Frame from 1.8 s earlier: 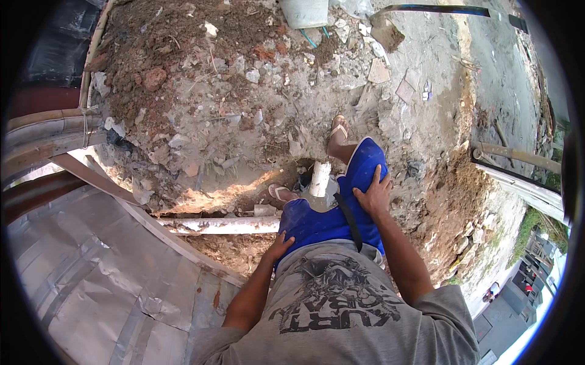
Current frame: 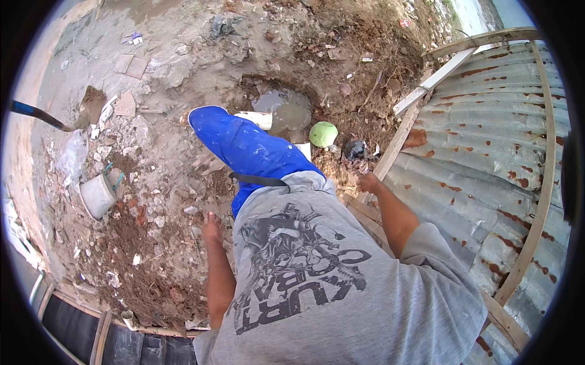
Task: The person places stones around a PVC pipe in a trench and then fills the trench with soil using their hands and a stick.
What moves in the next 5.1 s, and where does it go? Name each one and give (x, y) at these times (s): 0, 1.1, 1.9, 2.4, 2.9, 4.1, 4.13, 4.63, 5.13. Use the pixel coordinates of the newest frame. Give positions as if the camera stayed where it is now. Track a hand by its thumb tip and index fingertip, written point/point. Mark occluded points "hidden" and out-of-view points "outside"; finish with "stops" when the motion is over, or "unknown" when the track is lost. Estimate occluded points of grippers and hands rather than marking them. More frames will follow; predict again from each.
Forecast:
left hand: (209, 211)/(208, 212) (214, 219)/(211, 218) (228, 225)/(223, 221) (231, 221)/(226, 219) (240, 223)/(242, 221) (263, 254)/(269, 247) (255, 252)/(260, 244) (129, 230)/(117, 215) unknown
right hand: (360, 186)/(358, 185) (332, 196)/(328, 191) (312, 177)/(313, 175) (319, 174)/(318, 171) (287, 141)/(290, 140) unknown

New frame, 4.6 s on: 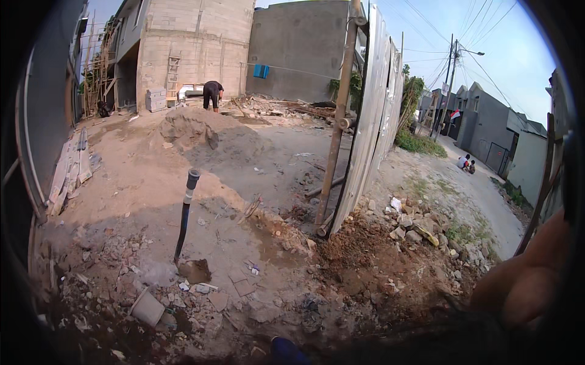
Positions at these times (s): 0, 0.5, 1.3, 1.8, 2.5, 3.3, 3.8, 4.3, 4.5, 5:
left hand: (187, 357)/(182, 344) (196, 178)/(190, 161) (254, 238)/(249, 239) (337, 215)/(332, 216) (431, 209)/(424, 216) (485, 237)/(481, 240) (490, 248)/(488, 251) (519, 268)/(516, 271) (520, 277)/(518, 281) (532, 284)/(529, 288)
right hand: (369, 267)/(383, 214) (347, 189)/(356, 155) (331, 244)/(337, 249) (347, 332)/(345, 339) (461, 249)/(461, 256) (469, 261)/(467, 269) (486, 264)/(482, 271) (480, 253)/(476, 257) (487, 265)/(482, 269) (495, 283)/(491, 285)

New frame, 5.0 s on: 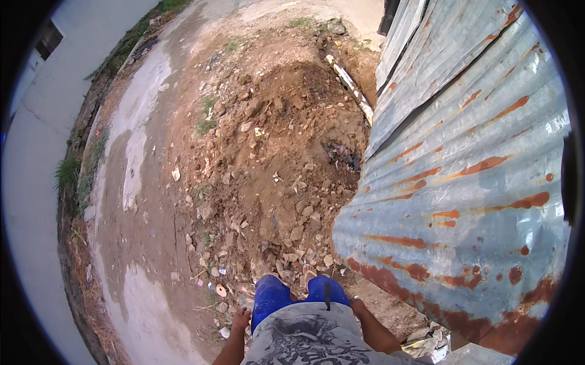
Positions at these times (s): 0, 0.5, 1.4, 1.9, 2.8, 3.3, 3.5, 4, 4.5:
left hand: (251, 309)/(248, 308) (235, 248)/(234, 251) (216, 150)/(214, 157) (208, 109)/(208, 116) (227, 38)/(228, 41) (243, 34)/(241, 38) (261, 24)/(260, 27) (280, 17)/(279, 19) (307, 16)/(307, 17)
right hand: (344, 307)/(347, 306) (341, 289)/(340, 285) (301, 141)/(302, 143) (285, 83)/(290, 86) (264, 59)/(266, 63) (285, 31)/(284, 34) (281, 26)/(282, 29) (291, 17)/(291, 19) (300, 21)/(298, 24)

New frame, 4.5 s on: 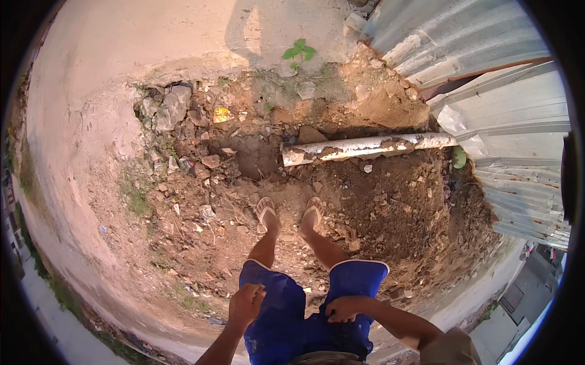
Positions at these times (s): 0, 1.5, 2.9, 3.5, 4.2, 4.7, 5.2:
left hand: (264, 290)/(262, 286) (298, 169)/(289, 161) (299, 168)/(299, 149) stops
right hand: (330, 317)/(333, 314) (309, 136)/(323, 123) (296, 140)/(308, 129) (306, 144)/(307, 137) (311, 137)/(310, 121) (302, 136)/(307, 127) (300, 142)/(304, 128)

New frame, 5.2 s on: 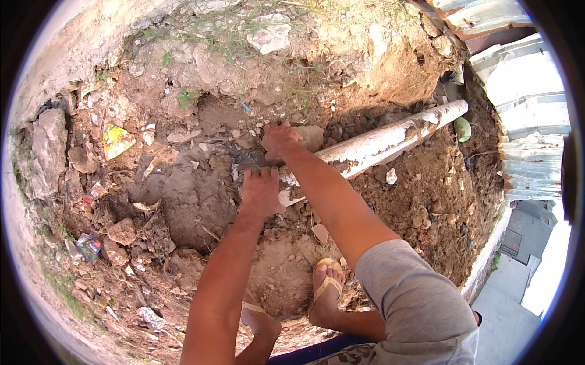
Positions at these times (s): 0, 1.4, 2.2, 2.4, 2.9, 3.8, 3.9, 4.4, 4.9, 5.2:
flat brown stone: (302, 140) (289, 142) stops
left hand: (281, 210)/(272, 172) (281, 207)/(273, 164) outside outside outside (176, 2)/outside (178, 2)/outside outside outside (239, 197)/(221, 193)
right hand: (271, 156)/(273, 130) (324, 190)/(328, 162) (366, 316)/(377, 307) (357, 298)/(369, 298) (357, 284)/(355, 302) (428, 195)/(417, 205) (412, 232)/(405, 239) (390, 316)/(392, 302) (312, 183)/(303, 159) (313, 175)/(305, 152)

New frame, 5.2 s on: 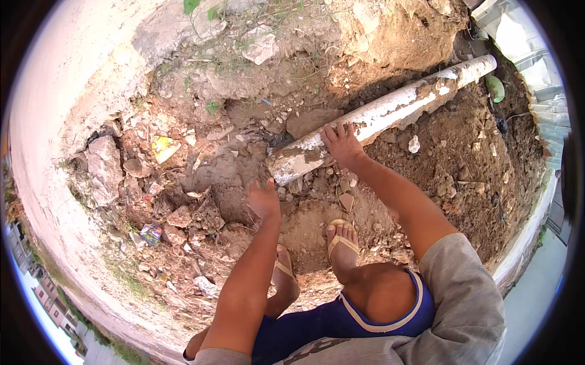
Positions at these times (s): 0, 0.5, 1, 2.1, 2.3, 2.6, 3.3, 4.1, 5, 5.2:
long muddy white PVC pipe: (384, 113) (382, 104) (381, 99) (374, 99) (378, 98) (375, 103) (371, 105) (378, 97) stops
left hand: (270, 176)/(255, 175) (275, 177)/(272, 181) (267, 160)/(259, 159) (256, 150)/(250, 149) (254, 151)/(250, 152) (258, 156)/(248, 157) (264, 157)/(261, 167) (249, 152)/(250, 160) stops
right hand: (334, 149)/(323, 129) (329, 152)/(320, 129) (323, 141)/(315, 119) (349, 200)/(344, 187) (354, 196)/(352, 183) (388, 167)/(392, 153) (402, 147)/(406, 132) (397, 148)/(400, 137) (396, 155)/(399, 136) (395, 159)/(399, 137)

